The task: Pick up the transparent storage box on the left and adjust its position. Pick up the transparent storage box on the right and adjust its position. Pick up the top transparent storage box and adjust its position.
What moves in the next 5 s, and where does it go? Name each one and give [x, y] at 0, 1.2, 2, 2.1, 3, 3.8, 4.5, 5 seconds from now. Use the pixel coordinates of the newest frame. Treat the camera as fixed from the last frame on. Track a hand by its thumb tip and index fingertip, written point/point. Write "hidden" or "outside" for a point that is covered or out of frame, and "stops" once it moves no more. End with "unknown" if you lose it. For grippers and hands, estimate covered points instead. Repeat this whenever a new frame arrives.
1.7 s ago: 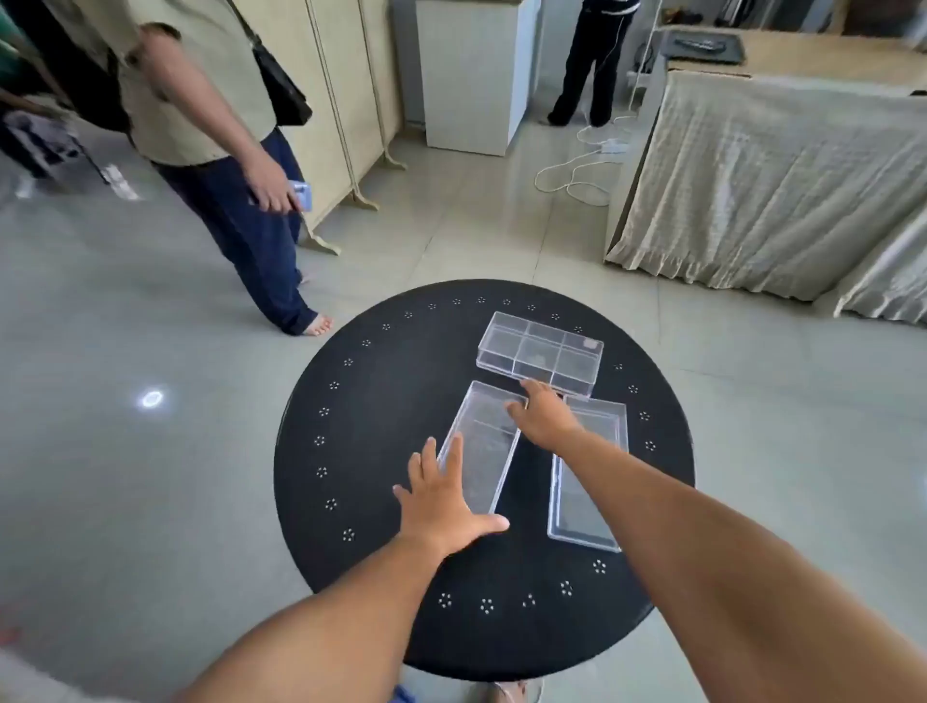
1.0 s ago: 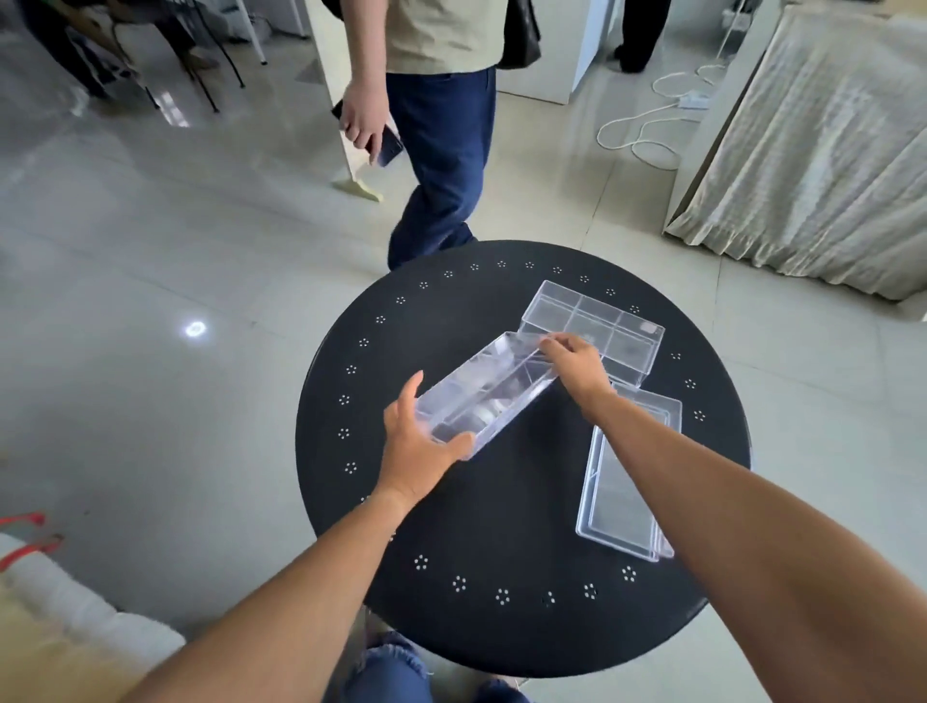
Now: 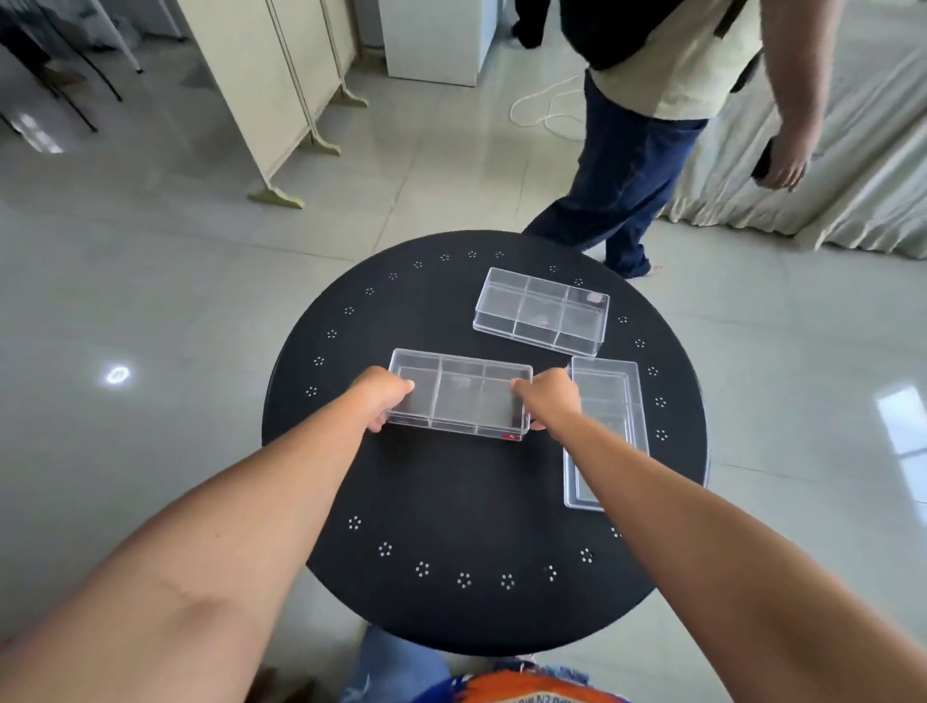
transparent three-compartment storage box: [605, 432] [624, 429] [631, 384] [624, 389] [614, 390] stops
transparent three-compartment storage box: [542, 310] [542, 310] [542, 310] [542, 310] [542, 310] [539, 272] [549, 260] [532, 288]
left hand: [412, 386]/[398, 394] [614, 351]/[611, 354] [590, 364]/[575, 347] [586, 367]/[574, 358] [522, 300]/[480, 259] [493, 282]/[478, 274] [501, 262]/[489, 238] [476, 298]/[483, 276]
right hand: [515, 385]/[527, 401] [600, 491]/[649, 454] [687, 392]/[680, 408] [680, 402]/[680, 418] [588, 342]/[621, 297] [591, 259]/[587, 271] [606, 255]/[605, 255] [593, 308]/[602, 277]

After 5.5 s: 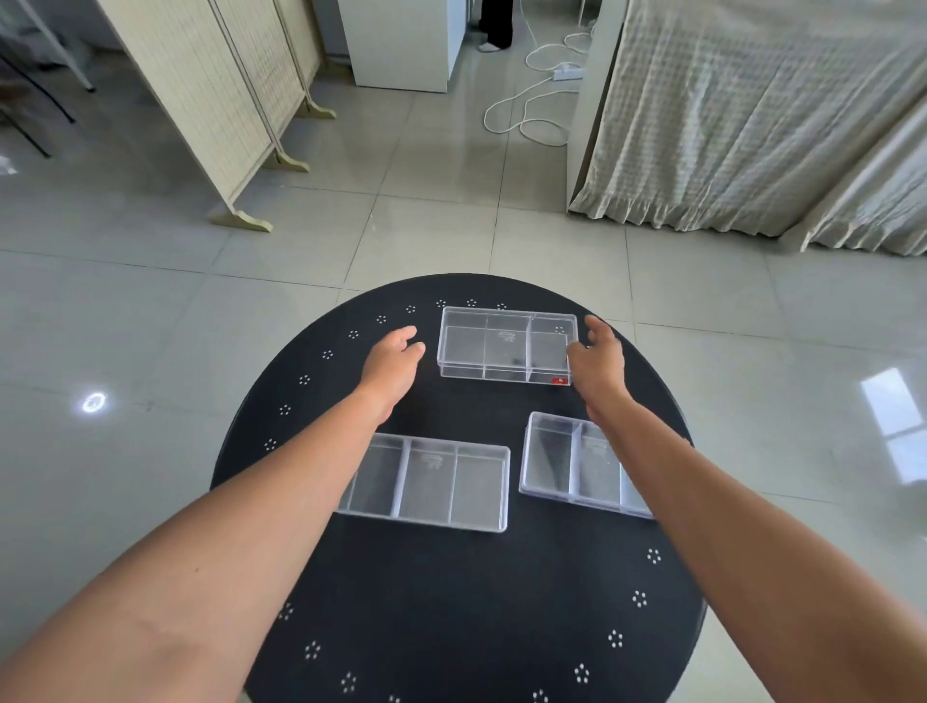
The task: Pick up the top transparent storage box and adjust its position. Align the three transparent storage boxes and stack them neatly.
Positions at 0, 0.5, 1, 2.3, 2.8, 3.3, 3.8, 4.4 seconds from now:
transparent three-compartment storage box: [424, 481] [424, 481] [409, 492] [306, 527] stops
transparent three-compartment storage box: [595, 465] [595, 465] [595, 465] [595, 465] [595, 465] [606, 469] [524, 438] [377, 423]
left hand: [419, 347]/[416, 330] [355, 460]/[340, 432] [328, 508]/[343, 472] [221, 521]/[207, 487] [412, 457]/[424, 432] [538, 479]/[523, 441] [448, 446]/[448, 409] [299, 439]/[301, 401]
right hand: [575, 344]/[585, 317] [513, 489]/[507, 501] [478, 509]/[475, 529] [378, 522]/[407, 502] [581, 477]/[575, 472] [674, 508]/[693, 494] [596, 487]/[586, 463] [443, 458]/[437, 441]

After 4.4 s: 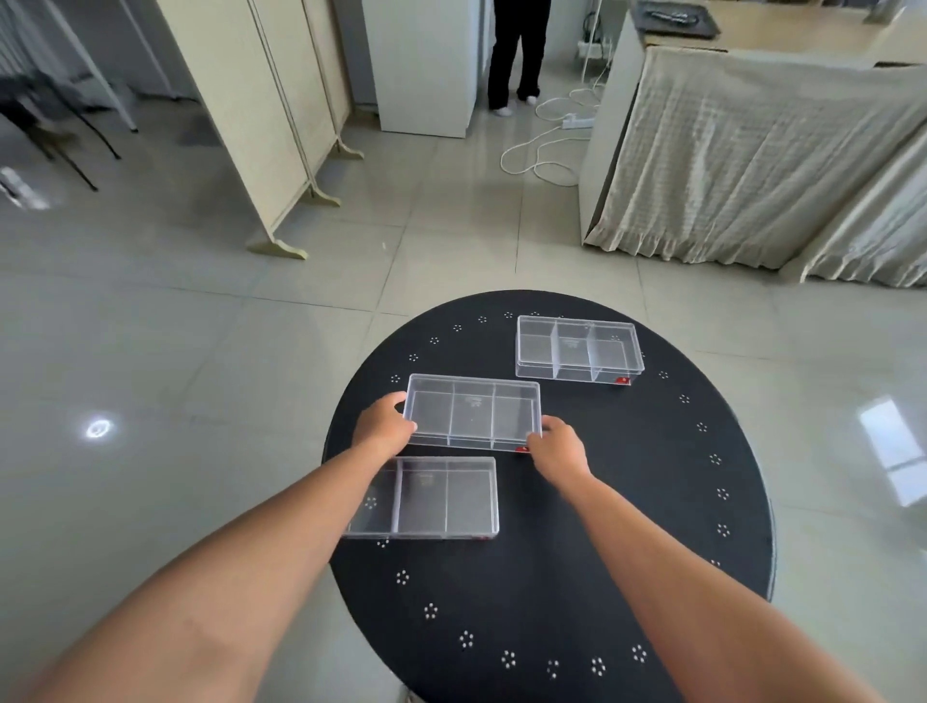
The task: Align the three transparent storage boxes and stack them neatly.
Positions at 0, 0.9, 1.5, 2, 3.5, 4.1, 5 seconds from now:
transparent three-compartment storage box: [472, 413] [422, 417] stops
transparent three-compartment storage box: [578, 349] [578, 349] [578, 349] [578, 347] [439, 352] stops
left hand: [410, 424]/[405, 393] [360, 430]/[345, 396] [472, 351]/[475, 336] [532, 347]/[512, 324] [383, 361]/[377, 336] [384, 359]/[376, 335] [372, 406]/[348, 392]
right hand: [538, 440]/[526, 429] [488, 435]/[483, 424] [630, 376]/[634, 362] [643, 358]/[659, 350] [491, 358]/[492, 345] [491, 360]/[495, 347] [475, 396]/[486, 398]

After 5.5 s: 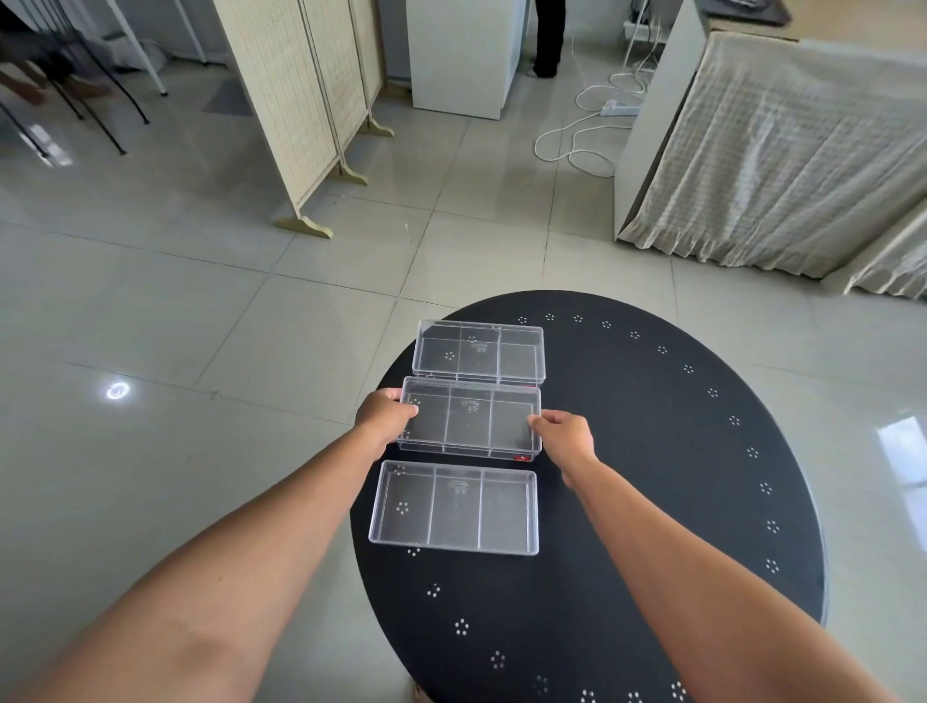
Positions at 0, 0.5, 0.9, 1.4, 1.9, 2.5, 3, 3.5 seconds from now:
transparent three-compartment storage box: [455, 507] [455, 507] [455, 507] [455, 507] [457, 506] [473, 494] stops
left hand: [413, 408]/[408, 395] [420, 406]/[414, 394] [419, 405]/[412, 393] [415, 444]/[387, 418] [398, 497]/[394, 485] [415, 481]/[409, 471] [413, 479]/[406, 465] [405, 469]/[376, 442]
right hand: [535, 419]/[527, 420] [543, 417]/[531, 424] [545, 417]/[531, 426] [526, 447]/[546, 456] [530, 509]/[530, 517] [548, 495]/[562, 515] [547, 494]/[563, 515] [567, 496]/[558, 521]

